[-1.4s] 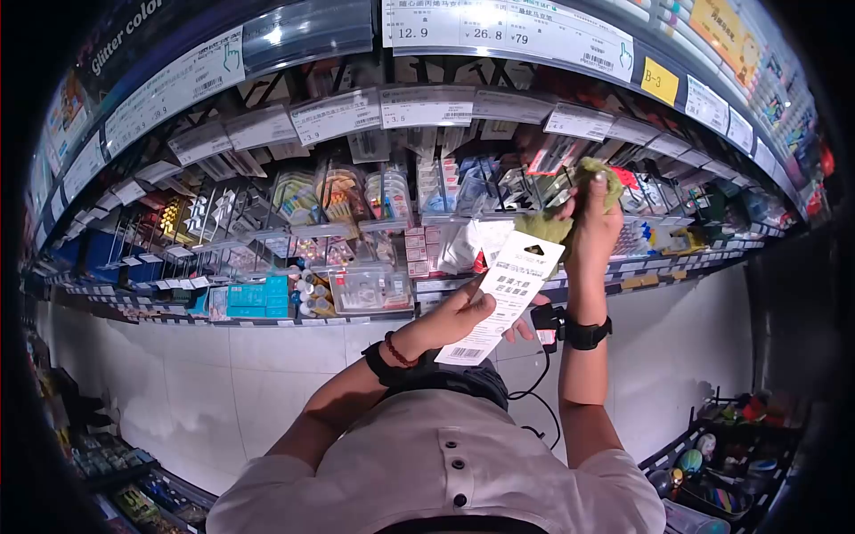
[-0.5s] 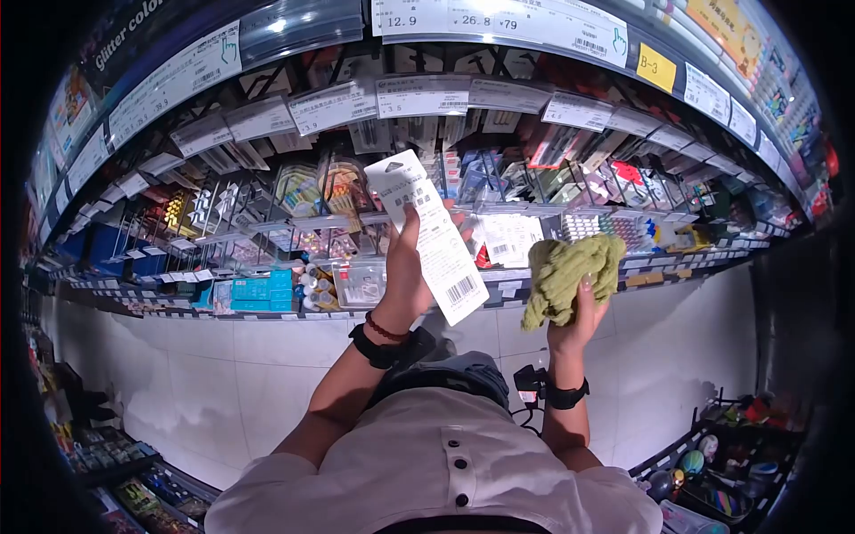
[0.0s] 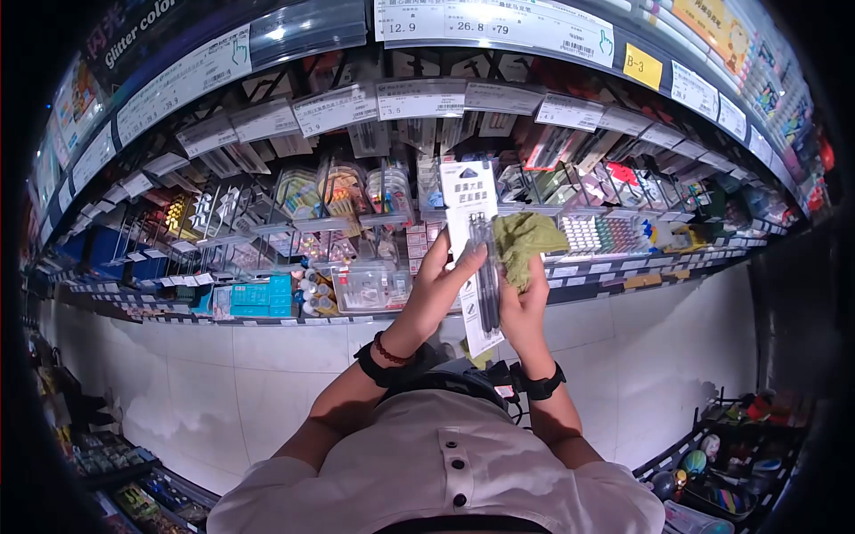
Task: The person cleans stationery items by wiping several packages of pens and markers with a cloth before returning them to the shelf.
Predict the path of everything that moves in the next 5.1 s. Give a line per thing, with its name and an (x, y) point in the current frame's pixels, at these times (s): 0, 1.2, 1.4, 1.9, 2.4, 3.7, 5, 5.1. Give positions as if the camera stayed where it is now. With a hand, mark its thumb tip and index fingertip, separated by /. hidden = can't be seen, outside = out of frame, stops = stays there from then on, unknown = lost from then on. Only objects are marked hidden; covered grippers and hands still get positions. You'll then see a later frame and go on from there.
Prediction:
green cleaning cloth: (526, 243) (484, 327) (522, 318) (548, 317) (547, 316) (548, 326) (529, 233) (537, 244)
white carded pack of black pens: (474, 256) (364, 191) (370, 178) (376, 176) (370, 152) hidden hidden hidden
white carded pack of black pens: hidden hidden hidden hidden hidden (513, 272) (492, 329) (505, 324)
left hand: (470, 242)/(469, 218) (335, 141)/(365, 134) (338, 126)/(352, 118) (339, 131)/(345, 120) (346, 132)/(346, 114) (423, 265)/(443, 289) (501, 292)/(515, 271) (514, 309)/(526, 275)
right hand: (508, 273)/(511, 243) (497, 332)/(500, 325) (537, 317)/(540, 318) (561, 315)/(564, 319) (555, 307)/(562, 303) (541, 288)/(544, 284) (505, 264)/(527, 242) (524, 248)/(542, 232)

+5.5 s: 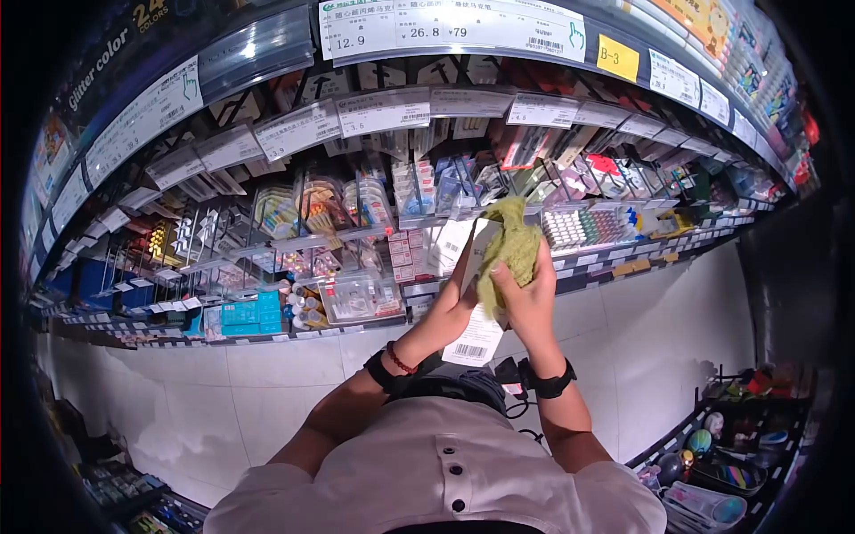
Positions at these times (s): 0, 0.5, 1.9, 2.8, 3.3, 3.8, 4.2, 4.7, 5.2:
green cleaning cloth: (509, 250) (571, 252) (470, 297) (519, 306) (488, 262) (515, 301) (544, 336) (545, 351) (544, 350)
white carded pack of black pens: (480, 300) (518, 275) (403, 244) (315, 188) (302, 195) (317, 185) (305, 185) (297, 193) (299, 182)
white carded pack of black pens: hidden hidden hidden hidden (487, 238) (491, 250) (528, 279) (533, 295) (531, 292)
left hand: (483, 287)/(482, 245) (523, 319)/(485, 251) (388, 256)/(412, 202) (262, 153)/(264, 142) (237, 150)/(233, 140) (268, 142)/(261, 129) (240, 135)/(232, 125) (241, 139)/(233, 131) (247, 140)/(241, 131)
right hand: (515, 251)/(515, 240) (563, 246)/(555, 235) (477, 273)/(472, 263) (521, 290)/(529, 292) (489, 254)/(503, 252) (511, 277)/(507, 276) (545, 313)/(541, 313) (550, 331)/(546, 327) (550, 329)/(546, 326)

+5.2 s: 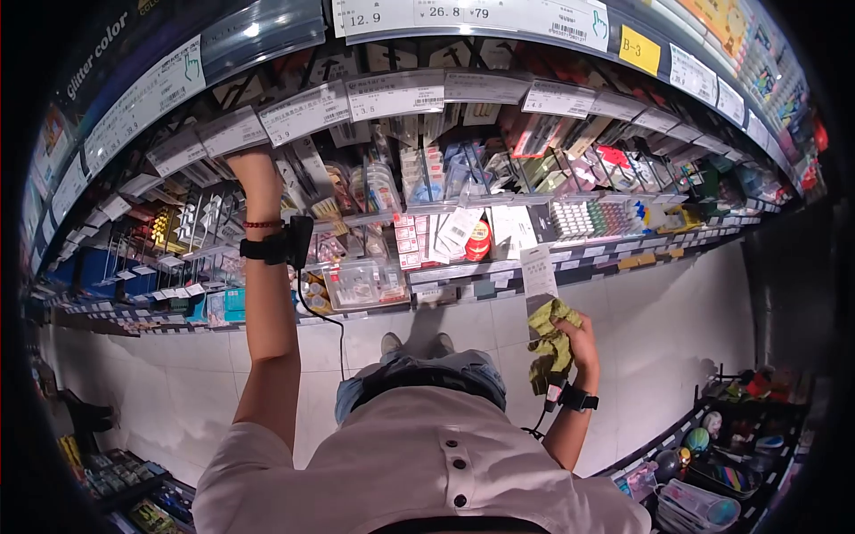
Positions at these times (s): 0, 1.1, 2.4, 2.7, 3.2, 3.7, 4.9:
green cleaning cloth: (550, 342) (545, 347) (546, 329) (523, 263) (557, 279) (522, 255) (485, 256)
white carded pack of black pens: (540, 283) (538, 294) (483, 289) (490, 337) (517, 295) (509, 328) (459, 255)
left hand: (252, 124)/(246, 115) (325, 128)/(317, 111) (482, 228)/(512, 240) (512, 262)/(538, 256) (537, 290)/(535, 259) (499, 270)/(516, 241) (404, 198)/(472, 211)
right hand: (557, 321)/(554, 317) (553, 323)/(550, 319) (555, 322)/(554, 308) (512, 280)/(537, 240) (569, 241)/(571, 244) (532, 242)/(513, 228) (454, 266)/(489, 236)

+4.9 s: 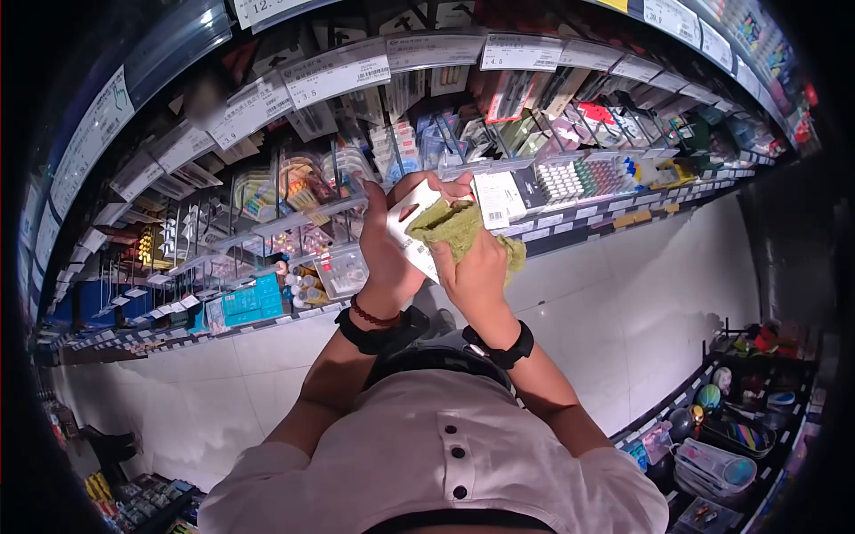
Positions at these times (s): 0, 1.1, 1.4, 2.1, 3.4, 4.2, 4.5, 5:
green cleaning cloth: (461, 231) (503, 252) (499, 248) (503, 254) (500, 244) (569, 310) (627, 289) (521, 245)
white carded pack of black pens: (427, 234) (321, 161) (317, 165) (313, 155) hidden hidden hidden hidden
white carded pack of black pens: (498, 198) (498, 198) (498, 198) (498, 198) (499, 198) (486, 228) (462, 232) (483, 299)
left hand: (361, 180)/(435, 185) (284, 115)/(257, 104) (276, 110)/(253, 99) (256, 112)/(247, 105) (253, 124)/(246, 111) (449, 197)/(490, 197) (425, 183)/(492, 182) (505, 309)/(512, 236)
right hand: (428, 245)/(463, 209) (510, 216)/(507, 224) (504, 214)/(504, 223) (508, 218)/(506, 229) (502, 221)/(504, 221) (554, 333)/(559, 312) (602, 320)/(610, 261) (536, 207)/(540, 184)

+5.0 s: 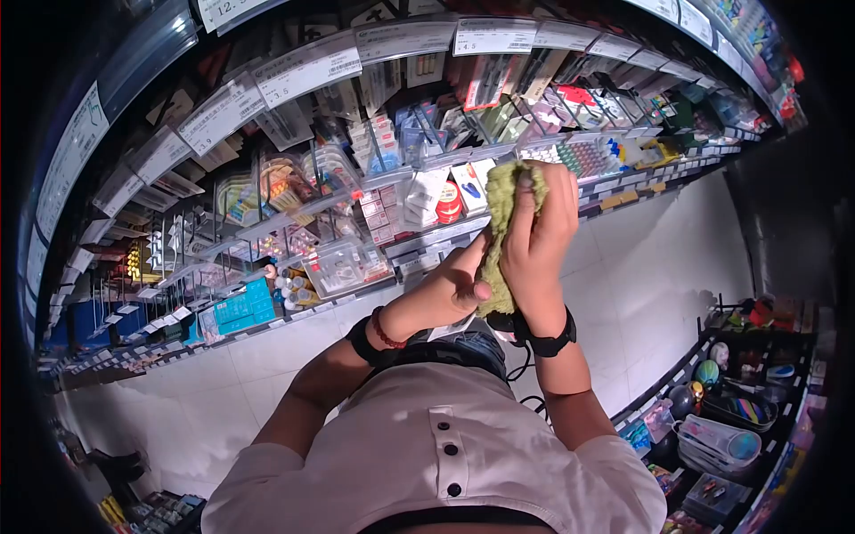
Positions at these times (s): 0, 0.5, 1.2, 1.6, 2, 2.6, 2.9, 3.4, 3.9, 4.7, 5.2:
green cleaning cloth: (505, 230) (506, 243) (470, 206) (465, 254) (448, 217) (456, 255) (415, 219) (451, 200) (453, 187) (409, 259) (539, 250)
white carded pack of black pens: (468, 287) (468, 262) (453, 260) (444, 258) (436, 257) (446, 275) (434, 266) (442, 284) (429, 241) (284, 210) (286, 176)
left hand: (492, 296)/(496, 222) (501, 296)/(487, 207) (487, 260)/(475, 202) (482, 273)/(481, 233) (450, 204)/(465, 187) (460, 229)/(473, 213) (387, 191)/(456, 178) (445, 233)/(468, 220) (403, 203)/(432, 188) (234, 180)/(250, 151) (222, 130)/(241, 110)
right hand: (518, 191)/(521, 167) (528, 163)/(533, 170) (547, 174)/(492, 135) (492, 175)/(496, 199) (482, 202)/(495, 149) (466, 195)/(486, 164) (414, 267)/(421, 211) (479, 206)/(482, 192) (441, 224)/(452, 202) (471, 289)/(471, 279) (552, 260)/(552, 249)

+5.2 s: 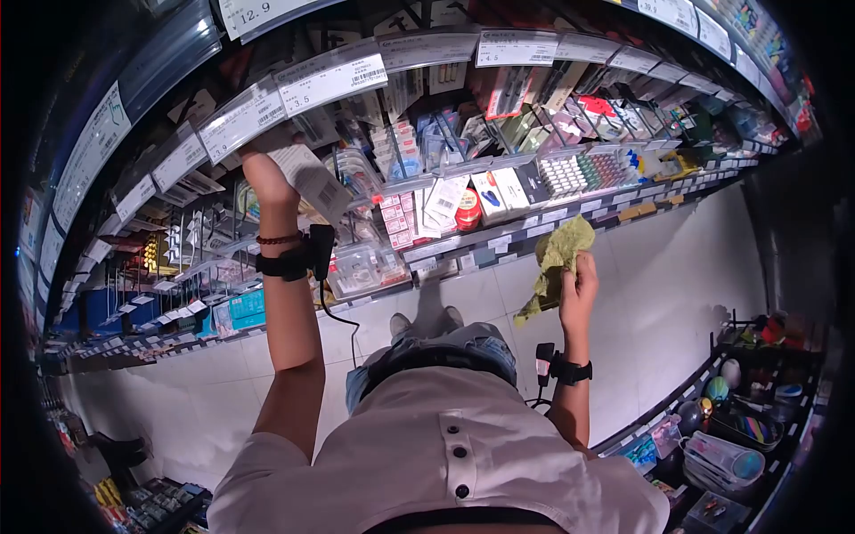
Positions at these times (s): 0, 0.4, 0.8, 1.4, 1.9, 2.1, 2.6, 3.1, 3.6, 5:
green cleaning cloth: (556, 262) (534, 276) (521, 272) (444, 247) (485, 267) (514, 290) (575, 349) (524, 350) (511, 225) (507, 215)
white carded pack of black pens: (307, 179) (298, 191) (305, 164) (301, 177) (309, 163) (307, 161) hidden hidden hidden hidden
white carded pack of black pens: (445, 199) (445, 199) (445, 199) (445, 199) (477, 202) (496, 223) (529, 294) (419, 226) (436, 212) (477, 255)
left hand: (244, 131)/(264, 112) (256, 145)/(262, 129) (237, 120)/(231, 110) (237, 130)/(232, 121) (249, 120)/(238, 114) (255, 121)/(244, 109) (276, 126)/(262, 112) (348, 185)/(435, 156) (415, 206)/(497, 190) (457, 192)/(481, 194)
right hand: (568, 272)/(568, 261) (562, 272)/(560, 271) (544, 234)/(547, 240) (446, 206)/(443, 211) (486, 225)/(484, 231) (512, 252)/(510, 257) (573, 321)/(573, 330) (547, 285)/(544, 284) (422, 322)/(448, 235) (500, 233)/(493, 210)

